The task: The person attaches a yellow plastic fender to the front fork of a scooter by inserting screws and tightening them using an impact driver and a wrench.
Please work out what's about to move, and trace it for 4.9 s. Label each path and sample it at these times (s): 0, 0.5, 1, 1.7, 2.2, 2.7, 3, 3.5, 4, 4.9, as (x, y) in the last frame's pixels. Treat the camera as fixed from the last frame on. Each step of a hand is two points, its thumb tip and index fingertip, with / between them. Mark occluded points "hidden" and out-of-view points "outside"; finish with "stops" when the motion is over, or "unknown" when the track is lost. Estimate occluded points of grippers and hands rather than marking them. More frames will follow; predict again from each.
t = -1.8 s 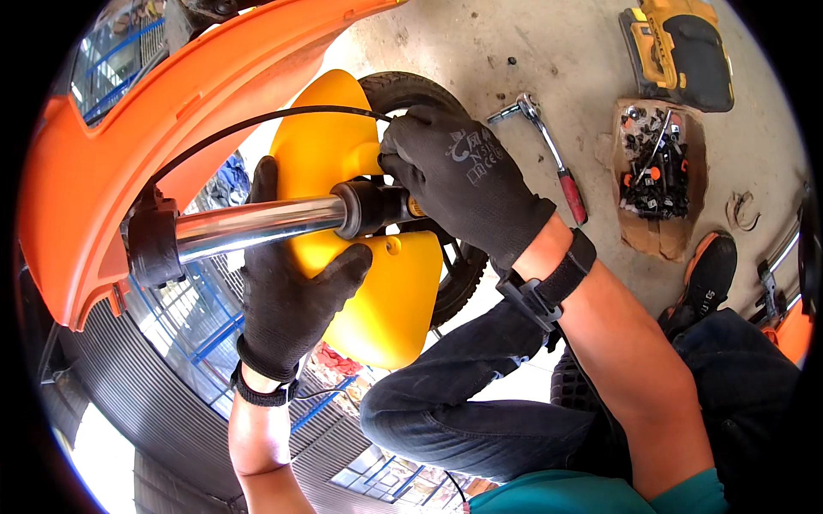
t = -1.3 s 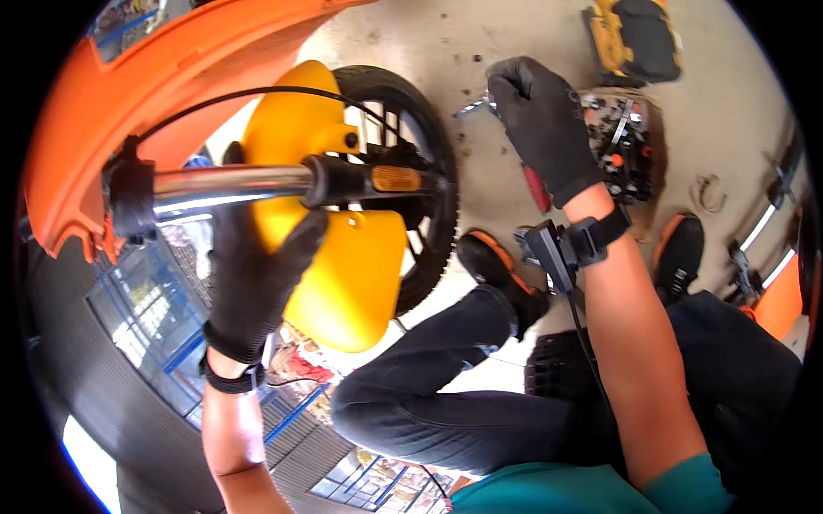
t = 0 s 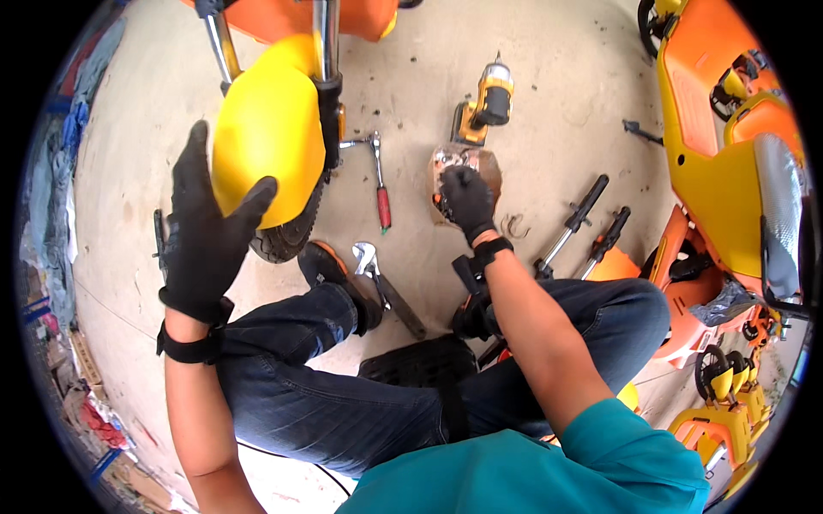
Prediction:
yellow plastic fender: (270, 135) (286, 120) (295, 107) (303, 101) (305, 100) (303, 104) (301, 104) (309, 105) stops
yellow and black impact driver: (486, 103) (483, 107) (493, 79) (416, 121) (413, 122) (419, 114) (426, 113) (420, 120) (415, 134) (411, 133)
left hand: (264, 184)/(205, 129) (289, 143)/(218, 98) (294, 137)/(225, 93) (292, 144)/(235, 86) (294, 141)/(236, 86) (297, 141)/(237, 91) (291, 142)/(232, 92) (294, 207)/(224, 132) (282, 193)/(214, 128) unknown
right hand: (447, 176)/(450, 180) (458, 119)/(467, 108) (458, 91)/(452, 74) (388, 140)/(360, 137) (388, 146)/(364, 139) (389, 144)/(375, 131) (400, 128)/(373, 128) (393, 129)/(368, 134) (389, 144)/(370, 142) (380, 168)/(364, 145)

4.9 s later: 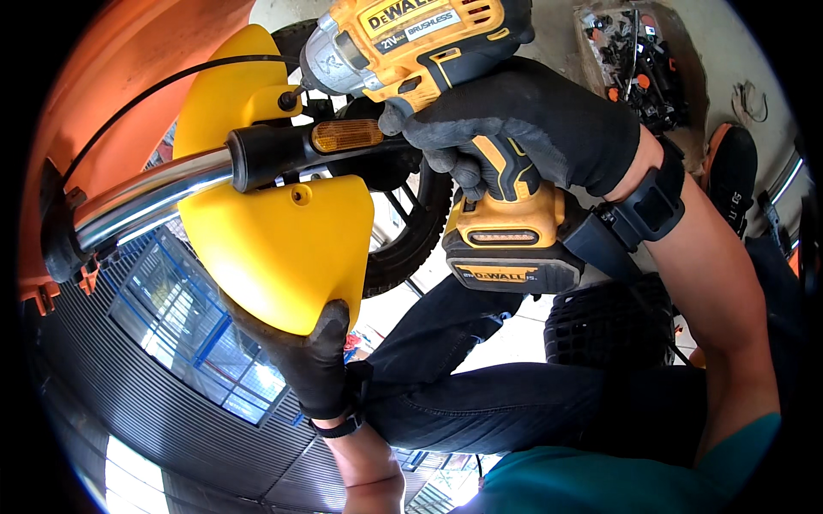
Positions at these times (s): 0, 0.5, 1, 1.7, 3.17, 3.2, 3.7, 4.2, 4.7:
yellow and black impact driver: (460, 103) (458, 104) (458, 100) (459, 96) (569, 64) (578, 65) (504, 211) (517, 231) (445, 261)
right hand: (448, 191)/(407, 137) (435, 153)/(405, 136) (433, 134)/(408, 128) (432, 130)/(401, 126) (553, 70)/(501, 39) (559, 66)/(511, 27) (481, 250)/(474, 203) (492, 249)/(475, 221) (534, 219)/(508, 210)

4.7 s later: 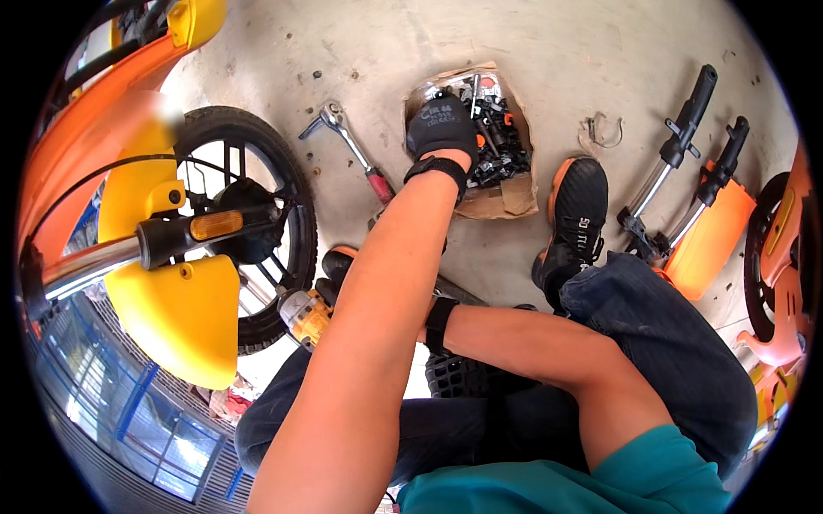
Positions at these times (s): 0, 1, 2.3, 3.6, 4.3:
yellow and black impact driver: (312, 319) (351, 253) (349, 300) (295, 246) (295, 258)
small dark screw: hidden (189, 359) (203, 341) (186, 271) (186, 272)
left hand: (460, 116)/(456, 115) (188, 385)/(188, 340) (194, 354)/(196, 324) (219, 285)/(224, 252) (189, 349)/(134, 315)
right hand: (387, 275)/(364, 269) (340, 293)/(321, 259) (356, 344)/(321, 293) (290, 297)/(269, 263) (290, 307)/(270, 277)

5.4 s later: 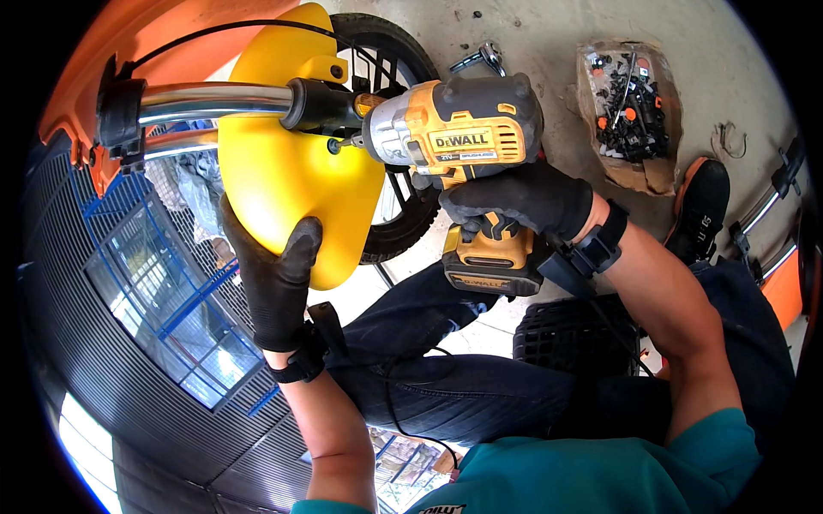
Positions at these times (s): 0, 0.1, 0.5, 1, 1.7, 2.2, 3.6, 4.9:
yellow plastic fender: (296, 149) (296, 149) (296, 150) (296, 151) (296, 150) (311, 186) stops
yellow and black impact driver: (469, 161) (470, 162) (469, 164) (467, 161) (468, 160) (507, 204) (607, 260) (595, 276)
left hand: (316, 224)/(250, 179) (317, 222)/(251, 179) (319, 221)/(255, 178) (318, 222)/(253, 179) (319, 221)/(255, 177) (231, 263)/(206, 243) (631, 290)/(584, 222) (544, 184)/(553, 175)
right hand: (455, 203)/(428, 177) (456, 203)/(430, 179) (455, 205)/(427, 180) (449, 195)/(428, 182) (452, 202)/(432, 180) (506, 233)/(483, 194) (660, 245)/(660, 231) (643, 103)/(646, 89)

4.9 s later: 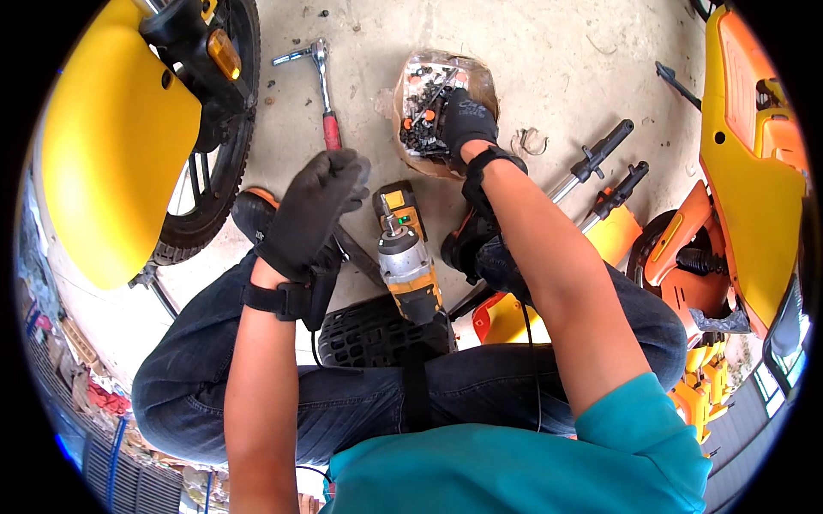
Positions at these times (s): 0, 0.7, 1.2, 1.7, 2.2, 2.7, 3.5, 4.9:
left hand: (357, 165)/(362, 161) (407, 123)/(409, 100) (410, 113)/(416, 108) (403, 111)/(417, 98) (383, 109)/(398, 106) (395, 148)/(404, 143) (397, 161)/(406, 139) (388, 160)/(397, 143)
right hand: (450, 112)/(455, 102) (439, 106)/(424, 96) (431, 123)/(423, 111) (426, 129)/(418, 112) (434, 123)/(426, 112) (439, 163)/(438, 158) (459, 92)/(460, 93) (440, 99)/(444, 99)

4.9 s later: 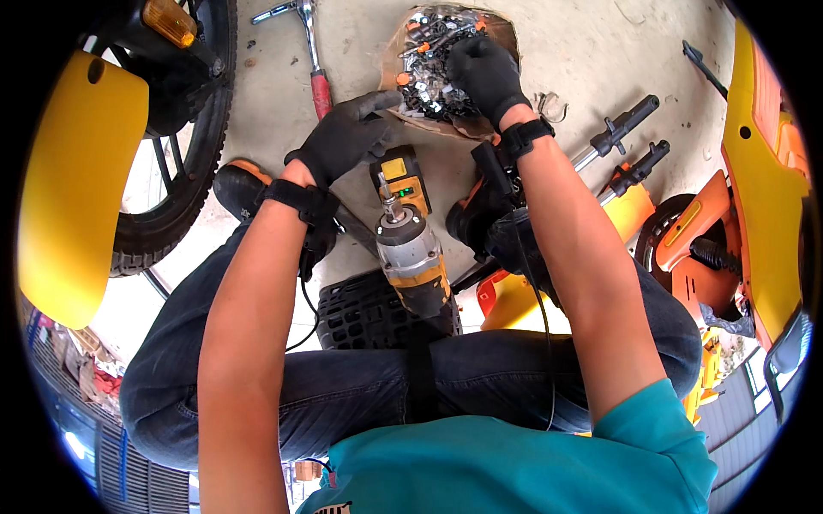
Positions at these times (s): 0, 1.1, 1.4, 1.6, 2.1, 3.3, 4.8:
yellow and black impact driver: (410, 242) (410, 242) (410, 242) (410, 242) (410, 242) (405, 257) (208, 456)
left hand: (386, 124)/(397, 103) (388, 85)/(401, 69) (396, 83)/(402, 66) (401, 82)/(405, 60) (357, 95)/(360, 88) (323, 409)/(313, 378) (178, 427)/(182, 424)
right hand: (447, 54)/(451, 55) (426, 75)/(407, 71) (418, 80)/(404, 73) (413, 77)/(407, 70) (435, 122)/(419, 108) (397, 172)/(384, 152) (246, 470)/(222, 429)

